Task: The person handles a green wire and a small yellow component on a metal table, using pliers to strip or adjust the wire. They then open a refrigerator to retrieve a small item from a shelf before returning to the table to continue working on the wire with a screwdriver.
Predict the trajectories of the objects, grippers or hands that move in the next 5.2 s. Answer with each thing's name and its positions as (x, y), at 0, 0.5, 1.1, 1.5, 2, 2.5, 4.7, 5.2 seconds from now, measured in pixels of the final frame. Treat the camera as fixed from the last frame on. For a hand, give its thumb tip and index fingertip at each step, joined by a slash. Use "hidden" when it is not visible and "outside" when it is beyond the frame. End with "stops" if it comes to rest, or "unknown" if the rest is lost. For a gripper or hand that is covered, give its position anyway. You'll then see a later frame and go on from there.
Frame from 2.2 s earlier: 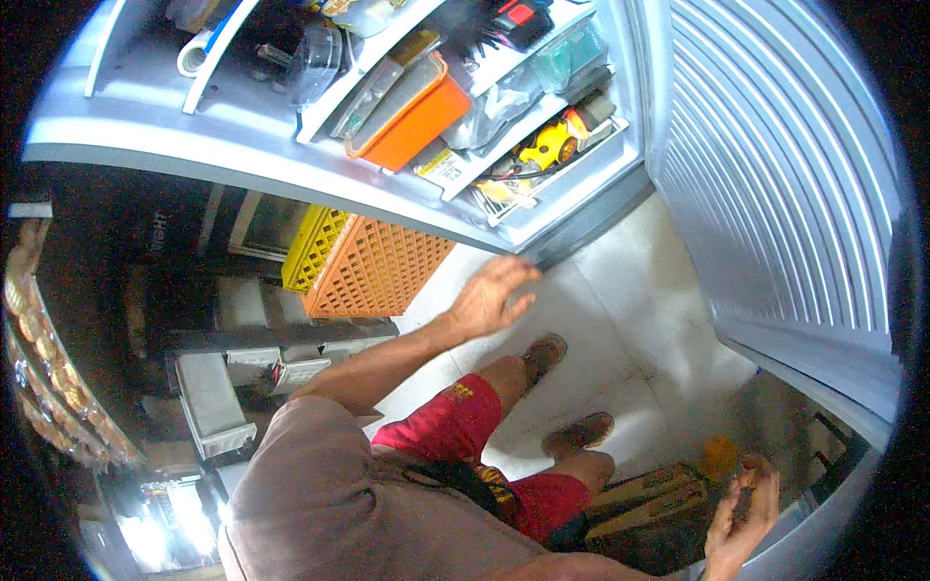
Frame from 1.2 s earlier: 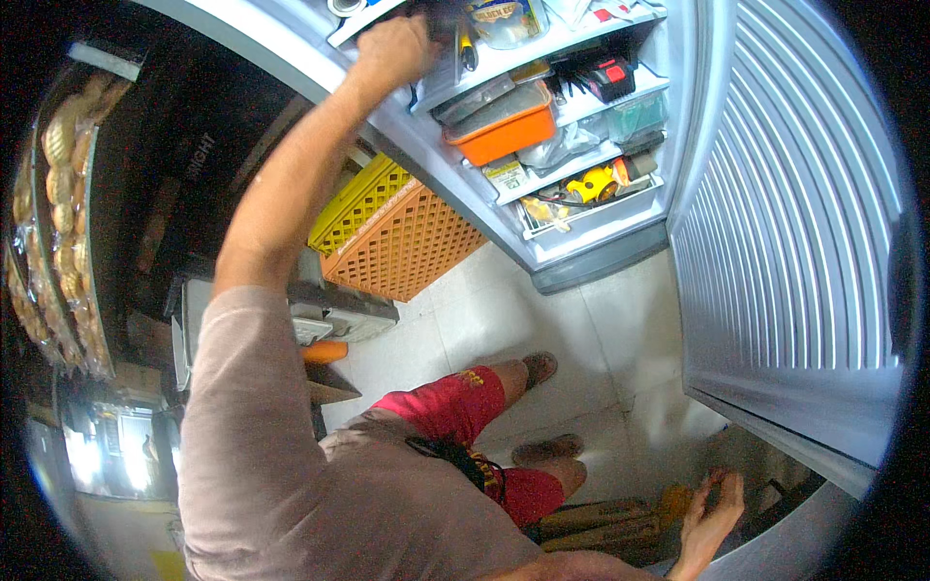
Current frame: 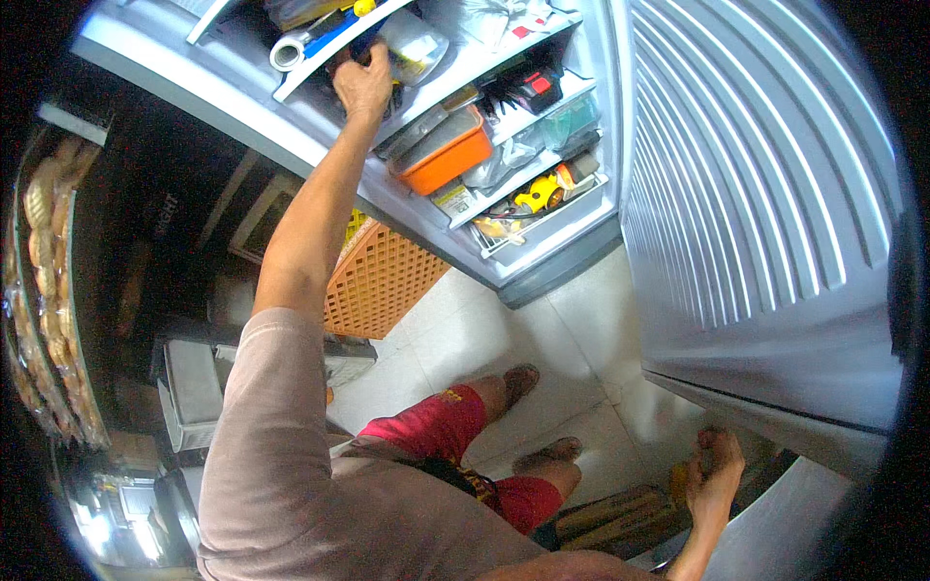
ribbed refrigerator door: (748, 218) (744, 234) (744, 236) (745, 231) (706, 285) stops
left hand: (385, 43)/(368, 60) (441, 31)/(416, 53) (395, 54)/(379, 75) (526, 175)/(524, 131) (576, 133)/(565, 86) (563, 137)/(557, 85) (495, 414)/(500, 397) (514, 393)/(514, 381)
right hand: (702, 458)/(707, 439) (705, 461)/(707, 445) (634, 456)/(634, 446) (660, 425)/(662, 419) (674, 422)/(679, 414) (673, 421)/(679, 409) (741, 390)/(765, 362) unknown

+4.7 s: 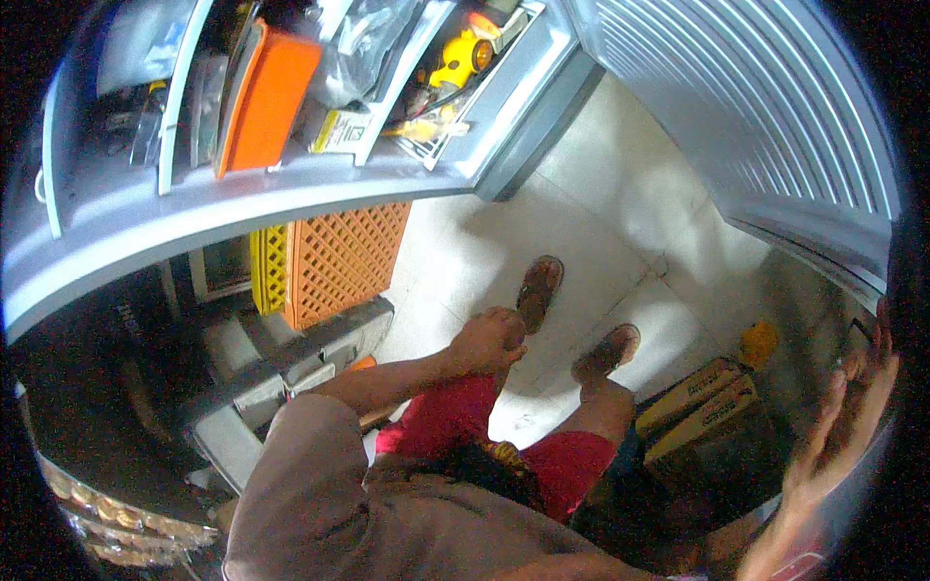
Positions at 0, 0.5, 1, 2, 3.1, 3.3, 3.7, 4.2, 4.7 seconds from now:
left hand: (521, 352)/(522, 328) (533, 323)/(530, 306) (568, 250)/(559, 224) (557, 313)/(556, 293) outside outside outside outside outside

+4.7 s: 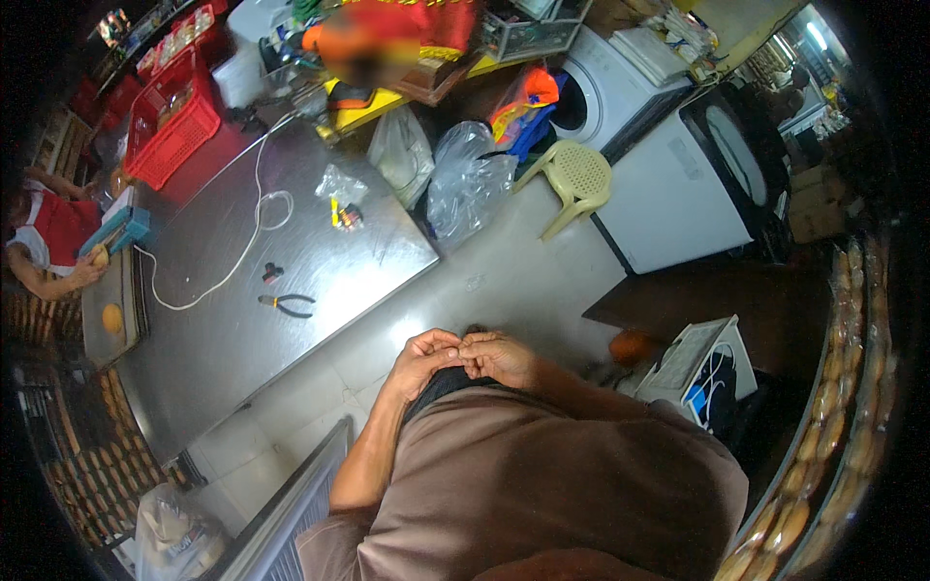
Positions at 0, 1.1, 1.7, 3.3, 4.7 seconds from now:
small metal piece: (459, 350) (535, 217) (556, 161) (544, 229) hidden
left hand: (455, 351)/(458, 343) (531, 219)/(535, 212) (556, 162)/(553, 159) unknown
right hand: (462, 348)/(466, 358) (542, 215)/(542, 222) (559, 157)/(565, 164) (548, 229)/(549, 233) (522, 156)/(518, 158)

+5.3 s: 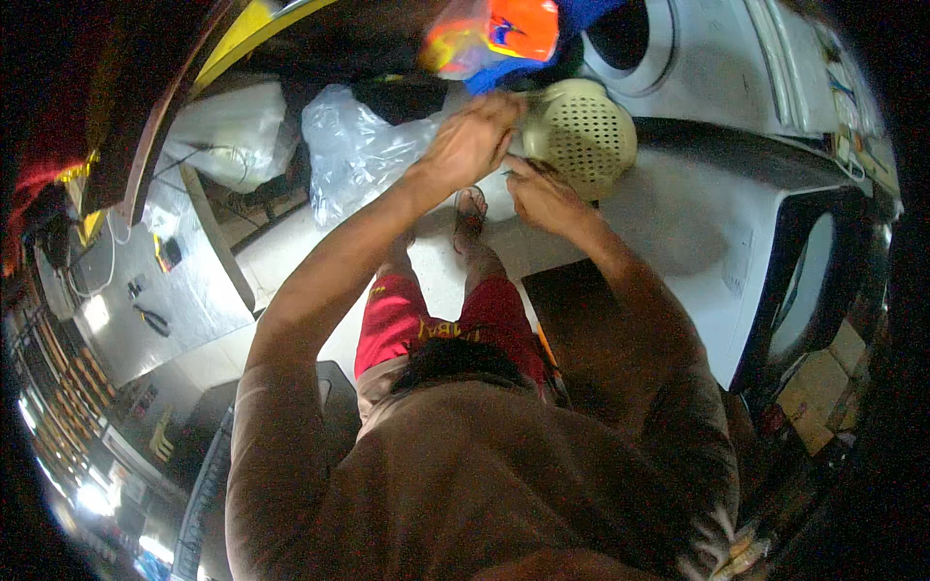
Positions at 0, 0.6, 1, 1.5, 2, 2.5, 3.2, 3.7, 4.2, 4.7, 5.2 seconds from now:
blue fabric bag: (545, 41) (585, 15) outside (544, 19) (569, 37) (567, 49) (567, 73) (553, 70) (564, 69) (551, 54) (545, 41)
left hand: (507, 134)/(511, 110) (574, 35)/(542, 1) (556, 31)/outside (545, 44)/(540, 26) (549, 66)/(564, 55) (550, 65)/(566, 53) (573, 80)/(565, 78) (593, 95)/(587, 93) (593, 119)/(590, 118) (592, 106)/(589, 104) (548, 42)/(544, 37)
right hand: (521, 198)/(521, 193) (599, 45)/(597, 44) (558, 2)/(557, 3) (599, 76)/(595, 73) (631, 134)/(628, 122) (632, 156)/(624, 137) (576, 131)/(577, 118) (544, 111)/(542, 104) (580, 115)/(572, 113) (571, 120)/(567, 108) (613, 95)/(616, 88)

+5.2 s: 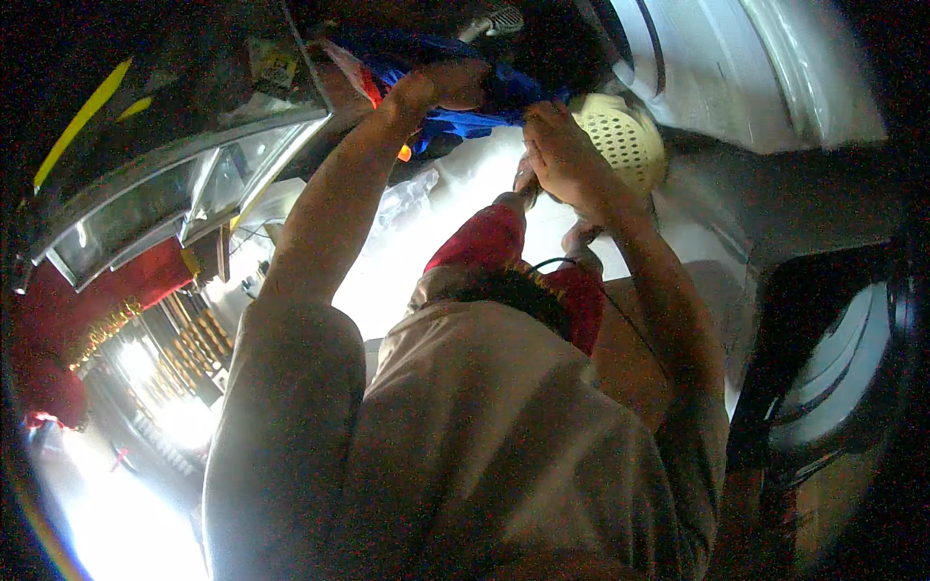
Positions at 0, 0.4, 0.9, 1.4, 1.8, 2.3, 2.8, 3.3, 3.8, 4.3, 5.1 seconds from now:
blue fabric bag: (465, 102) (468, 107) (460, 128) (448, 122) (458, 105) (495, 82) (469, 88) (506, 81) stops
metal file with black and orange handle: hidden hidden hidden hidden hidden hidden hidden (463, 170) (366, 316) (328, 361) (320, 350)
small metal piece: hidden hidden hidden hidden hidden hidden hidden (537, 128) (355, 297) (304, 343) (288, 333)
left hand: (473, 98)/(483, 87) (462, 114)/(468, 110) (500, 136)/(502, 134) (506, 132)/(506, 130) (491, 121)/(489, 120) (482, 77)/(476, 74) (464, 56)/(464, 53) (450, 225)/(440, 185) (383, 351)/(371, 330) (349, 386)/(341, 371) (341, 374)/(333, 361)
right hand: (530, 145)/(531, 137) (526, 154)/(520, 142) (471, 182)/(475, 171) (474, 184)/(483, 177) (486, 168)/(487, 158) (514, 128)/(511, 123) (506, 130)/(503, 127) (541, 135)/(539, 132) (355, 295)/(358, 294) (301, 341)/(304, 342) (287, 332)/(289, 333)

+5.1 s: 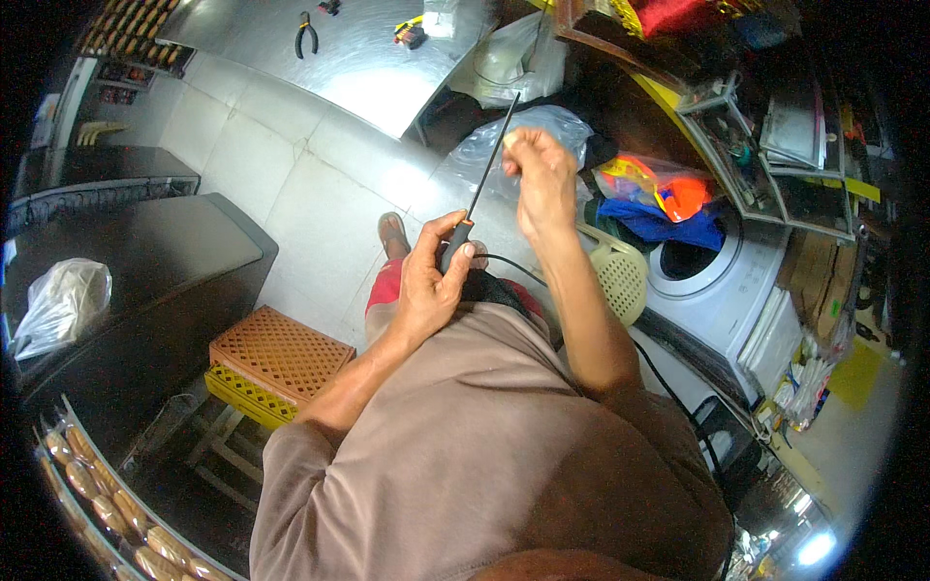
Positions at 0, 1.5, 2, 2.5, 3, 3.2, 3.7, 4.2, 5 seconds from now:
metal file with black and orange handle: (477, 196) (356, 76) (347, 70) (349, 64) (353, 61) (351, 63) (342, 59) outside outside
small metal piece: (504, 141) (386, 17) (381, 7) (389, 12) (397, 9) (389, 24) (400, 5) (324, 16) (312, 29)
left hand: (468, 247)/(460, 220) (337, 120)/(341, 98) (322, 111)/(331, 91) (324, 104)/(331, 83) (330, 101)/(337, 80) (331, 101)/(337, 79) (324, 96)/(330, 76) (302, 23)/(310, 6) (302, 27)/(306, 14)
right hand: (506, 139)/(506, 144) (390, 16)/(388, 22) (382, 9)/(378, 16) (386, 15)/(384, 20) (397, 12)/(395, 19) (393, 19)/(391, 25) (401, 4)/(397, 11) (329, 13)/(326, 25) (317, 24)/(316, 32)

